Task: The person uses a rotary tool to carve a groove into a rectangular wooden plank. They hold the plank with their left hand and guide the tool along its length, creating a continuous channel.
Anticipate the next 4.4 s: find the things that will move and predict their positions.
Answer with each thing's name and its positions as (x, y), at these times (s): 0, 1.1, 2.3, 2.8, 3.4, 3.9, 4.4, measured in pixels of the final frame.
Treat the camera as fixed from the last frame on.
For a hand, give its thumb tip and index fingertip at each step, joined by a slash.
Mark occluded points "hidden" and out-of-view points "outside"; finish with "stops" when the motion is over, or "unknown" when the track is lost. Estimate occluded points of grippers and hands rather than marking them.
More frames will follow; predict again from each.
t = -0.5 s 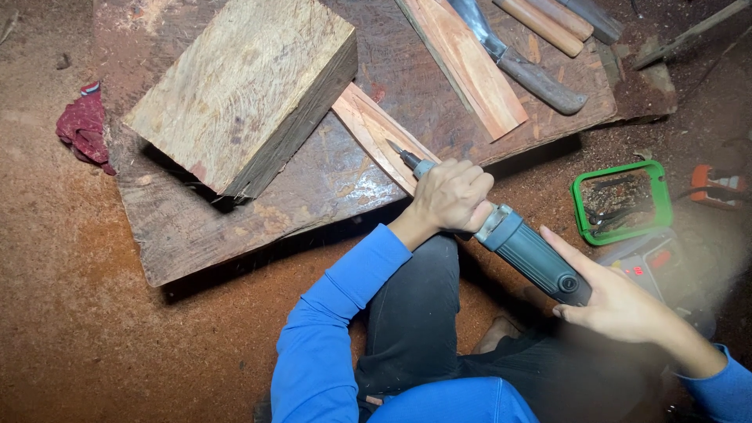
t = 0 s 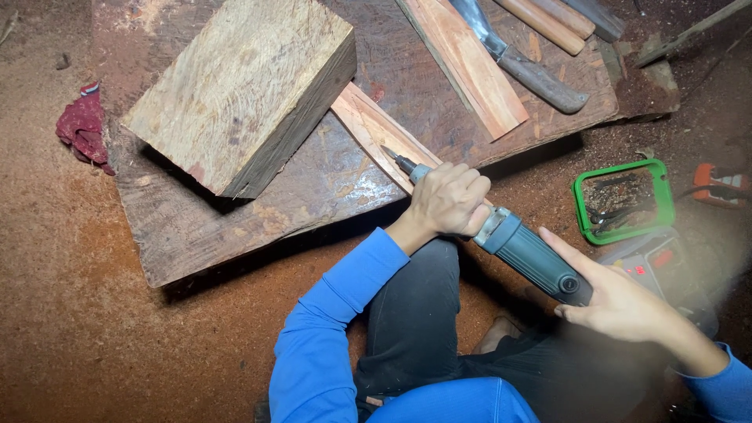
teal rotary tool: (506, 235) (505, 229) (499, 224) (499, 218) (496, 214) (495, 217) (492, 210)
left hand: (485, 201)/(472, 200) (483, 191)/(473, 192) (477, 189)/(465, 188) (479, 182)/(468, 180) (473, 178)/(465, 174) (473, 183)/(460, 181) (468, 173)/(458, 174)
right hand: (563, 312)/(543, 226) (556, 310)/(543, 221) (553, 304)/(536, 217) (546, 301)/(537, 214) (537, 296)/(531, 208) (544, 298)/(532, 212) (536, 293)/(529, 205)

